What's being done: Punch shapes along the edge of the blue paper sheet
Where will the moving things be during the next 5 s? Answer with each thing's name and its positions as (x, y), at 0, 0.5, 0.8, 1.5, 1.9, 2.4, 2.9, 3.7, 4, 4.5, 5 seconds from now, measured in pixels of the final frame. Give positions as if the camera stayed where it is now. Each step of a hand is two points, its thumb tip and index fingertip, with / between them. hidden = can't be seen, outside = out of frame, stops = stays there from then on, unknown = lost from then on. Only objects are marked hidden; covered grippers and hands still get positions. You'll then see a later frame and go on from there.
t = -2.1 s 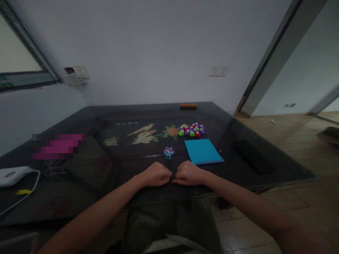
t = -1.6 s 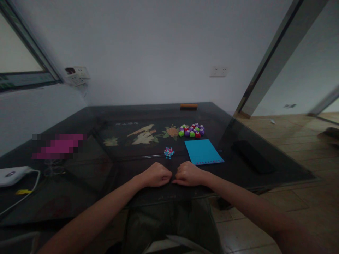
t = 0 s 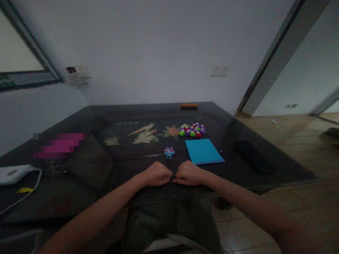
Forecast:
left hand: (168, 178)/(163, 181) (168, 178)/(164, 181) (168, 178)/(163, 181) (168, 178)/(163, 181) (168, 178)/(163, 181) (168, 178)/(164, 181) (168, 178)/(164, 181) (168, 172)/(164, 176) (178, 168)/(172, 170) (208, 161)/(210, 151) (212, 167)/(209, 154)
right hand: (174, 183)/(181, 180) (174, 182)/(181, 180) (174, 182)/(181, 180) (174, 182)/(182, 180) (174, 182)/(181, 180) (174, 182)/(181, 180) (174, 183)/(181, 180) (174, 183)/(181, 181) (180, 186)/(189, 185) (210, 132)/(210, 133) (204, 137)/(203, 137)

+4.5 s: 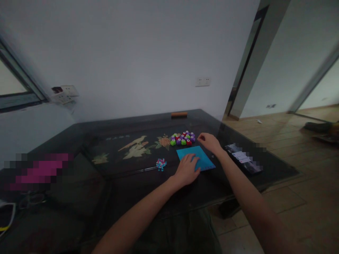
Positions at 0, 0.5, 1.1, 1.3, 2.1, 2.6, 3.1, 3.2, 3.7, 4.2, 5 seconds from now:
blue paper stack: (195, 159) (196, 160) (195, 160) (195, 158) (196, 156) (165, 172) (162, 181) (161, 181) stops
left hand: (200, 169)/(200, 159) (204, 175)/(200, 162) (203, 175)/(202, 161) unknown
right hand: (199, 140)/(199, 140) (195, 144)/(195, 145) (191, 144)/(195, 148) (194, 144)/(195, 145) (201, 153)/(200, 149) (177, 172)/(176, 164) (173, 179)/(175, 170) stops

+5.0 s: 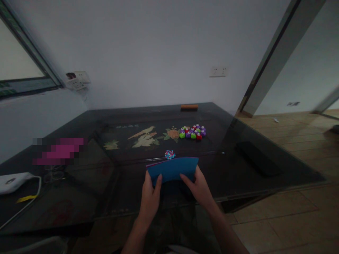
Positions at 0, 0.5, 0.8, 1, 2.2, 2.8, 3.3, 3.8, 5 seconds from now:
blue paper stack: (172, 169) (172, 168) (170, 168) (168, 168) (164, 166) (167, 172) (168, 175) (169, 174) (163, 178)
left hand: (160, 174)/(157, 165) (160, 173)/(157, 168) (159, 171)/(157, 167) (157, 170)/(154, 165) (153, 169)/(150, 162) (156, 172)/(150, 169) (155, 174)/(151, 168) (157, 177)/(155, 171) (151, 159)/(153, 151)
right hand: (182, 173)/(185, 162) (183, 175)/(185, 163) (181, 176)/(183, 166) (182, 177)/(183, 168) (183, 175)/(186, 158) (183, 174)/(182, 172) (180, 176)/(182, 169) (178, 177)/(177, 173) (172, 179)/(171, 175)

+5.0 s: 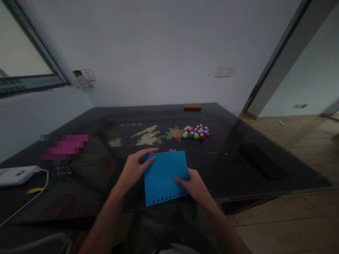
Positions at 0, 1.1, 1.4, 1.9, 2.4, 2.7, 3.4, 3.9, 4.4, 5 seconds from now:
blue paper stack: (166, 176) (157, 165) (141, 159) stops
left hand: (155, 157)/(156, 150) (148, 147)/(150, 143) (138, 146)/(139, 143) (139, 147)/(141, 144) (139, 147)/(142, 145) (139, 147)/(142, 145) (139, 148)/(141, 145) (139, 148)/(141, 146) (139, 148)/(140, 146) (139, 143)/(143, 142)
right hand: (175, 177)/(174, 174) (178, 171)/(177, 162) (185, 167)/(183, 162) (184, 171)/(183, 166) (184, 171)/(183, 166) (183, 171)/(182, 167) (184, 171)/(183, 167) (184, 171)/(183, 167) (184, 171)/(183, 168) (191, 176)/(189, 169)

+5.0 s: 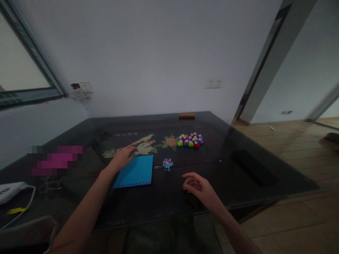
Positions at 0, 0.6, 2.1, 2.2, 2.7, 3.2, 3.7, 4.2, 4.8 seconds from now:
bunch of colorful craft punches: (190, 140) (192, 139) (154, 142) (149, 143) (143, 145) stops
left hand: (135, 153)/(138, 152) (188, 139)/(188, 136) (154, 145)/(154, 139) (151, 145)/(150, 140) (140, 144)/(140, 138) (151, 137)/(147, 138) (148, 138)/(149, 138) (138, 137)/(143, 136) (142, 140)/(143, 140)
right hand: (185, 185)/(184, 178) (192, 147)/(192, 134) (152, 148)/(153, 138) (148, 150)/(149, 139) (142, 142)/(144, 136) (156, 136)/(155, 137) (154, 142)/(154, 140) stops

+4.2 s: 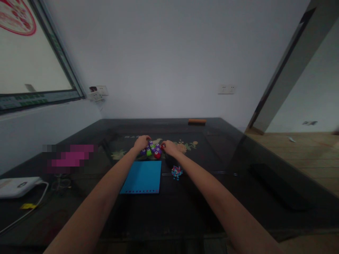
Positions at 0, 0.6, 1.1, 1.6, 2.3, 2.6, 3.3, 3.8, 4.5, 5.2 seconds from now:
left hand: (147, 141)/(152, 140) (150, 145)/(151, 144) (149, 140)/(150, 138) (189, 211)/(184, 208) (183, 223)/(176, 224) (182, 223)/(176, 224) (182, 222)/(175, 223) stops
right hand: (164, 147)/(161, 146) (162, 146)/(162, 146) (167, 149)/(165, 144) (185, 184)/(191, 189) (187, 212)/(190, 215) stops

